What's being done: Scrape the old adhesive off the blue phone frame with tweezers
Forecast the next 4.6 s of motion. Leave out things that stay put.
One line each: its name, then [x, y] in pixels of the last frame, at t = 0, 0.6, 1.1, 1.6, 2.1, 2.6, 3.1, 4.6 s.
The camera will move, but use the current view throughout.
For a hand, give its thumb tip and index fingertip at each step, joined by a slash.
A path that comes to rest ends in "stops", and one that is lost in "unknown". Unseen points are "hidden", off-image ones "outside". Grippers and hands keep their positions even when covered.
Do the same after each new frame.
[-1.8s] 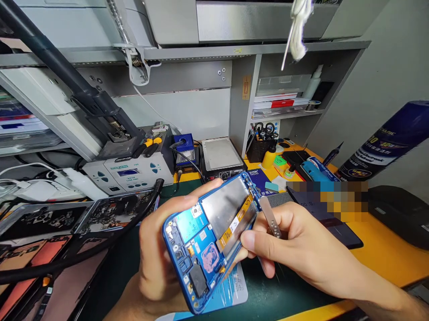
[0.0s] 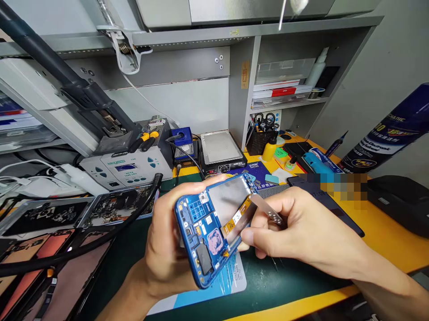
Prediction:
blue phone frame: [217, 225] [219, 211] [229, 217] [225, 217] [219, 234] [215, 244] [204, 234] [218, 228]
metal tweezers: [270, 213] [271, 215] [254, 180] [256, 181] [252, 187] [254, 196] [360, 176] [262, 199]
left hand: [230, 261]/[200, 191] [239, 241]/[204, 183] [243, 257]/[206, 186] [237, 265]/[199, 189] [228, 283]/[188, 206] [233, 288]/[191, 213] [223, 273]/[180, 210] [207, 275]/[184, 195]
right hand: [237, 237]/[268, 250] [239, 231]/[268, 247] [251, 245]/[235, 179] [244, 235]/[233, 177] [246, 247]/[235, 183] [247, 248]/[234, 192] [359, 159]/[306, 193] [249, 251]/[235, 196]

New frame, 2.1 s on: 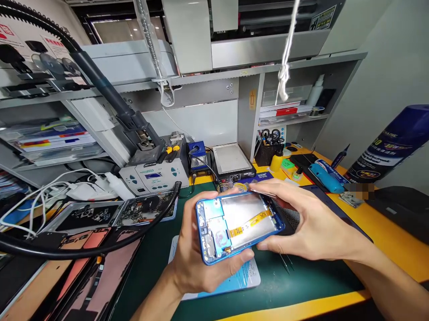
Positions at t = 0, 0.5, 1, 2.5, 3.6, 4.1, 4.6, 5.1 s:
blue phone frame: [239, 225] [236, 231] [229, 223] [239, 219] [228, 226] [229, 229] [231, 231] [232, 233]
metal tweezers: [263, 191] [265, 197] [335, 180] [271, 199] [308, 216] [304, 241] [299, 242] [303, 251]
left hand: [248, 261]/[219, 200] [251, 265]/[223, 204] [243, 255]/[214, 203] [233, 252]/[212, 194] [241, 264]/[209, 204] [239, 265]/[208, 206] [241, 270]/[212, 205] [239, 268]/[212, 205]
right hand: [260, 239]/[249, 187] [261, 240]/[250, 193] [336, 169]/[301, 192] [262, 240]/[251, 196] [300, 221]/[279, 216] [279, 259]/[266, 246] [277, 258]/[261, 248] [284, 266]/[271, 257]

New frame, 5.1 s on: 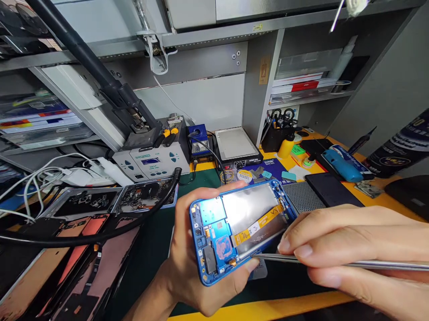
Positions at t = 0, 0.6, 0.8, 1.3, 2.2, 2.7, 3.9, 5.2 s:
metal tweezers: [345, 262] [345, 262] [346, 262] [346, 262] [347, 258] [345, 247] [348, 242] [333, 230]
left hand: [249, 267]/[218, 197] [255, 279]/[219, 202] [253, 276]/[219, 200] [253, 274]/[219, 199] [256, 274]/[221, 199] [260, 276]/[222, 198] [256, 274]/[224, 197] [258, 270]/[229, 197]
right hand: [310, 274]/[301, 269] [311, 277]/[302, 266] [311, 279]/[301, 271] [309, 273]/[304, 274] [305, 272]/[298, 267] [302, 265]/[297, 257] [301, 260]/[302, 256] [317, 265]/[305, 242]

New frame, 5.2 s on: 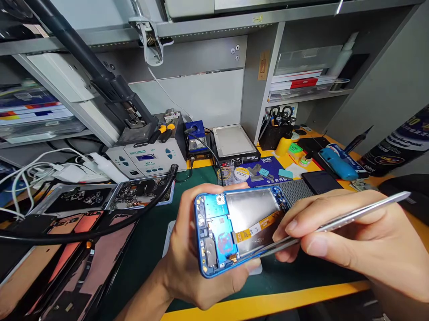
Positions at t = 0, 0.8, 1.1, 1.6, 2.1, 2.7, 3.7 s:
blue phone frame: [243, 227] [241, 226] [239, 229] [243, 233] stops
metal tweezers: [328, 226] [339, 253] [340, 261] [326, 222] [308, 221] [312, 223] [317, 222]
left hand: [252, 267]/[225, 193] [249, 261]/[223, 196] [248, 269]/[227, 203] [252, 270]/[236, 202] [249, 275]/[238, 202] [256, 275]/[236, 204] [253, 265]/[231, 199]
right hand: [311, 262]/[301, 239] [308, 266]/[297, 262] [314, 277]/[298, 272] [296, 256]/[288, 246] [296, 244]/[282, 237] [299, 247]/[285, 238] [302, 240]/[295, 234]

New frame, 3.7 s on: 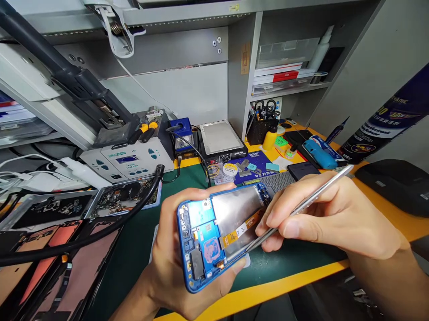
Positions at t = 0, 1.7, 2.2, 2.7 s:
metal tweezers: [292, 214] [316, 214] [306, 208] [303, 202]
right hand: [279, 233]/[271, 227] [293, 246]/[283, 236] [284, 232]/[273, 228] [295, 212]/[281, 209]

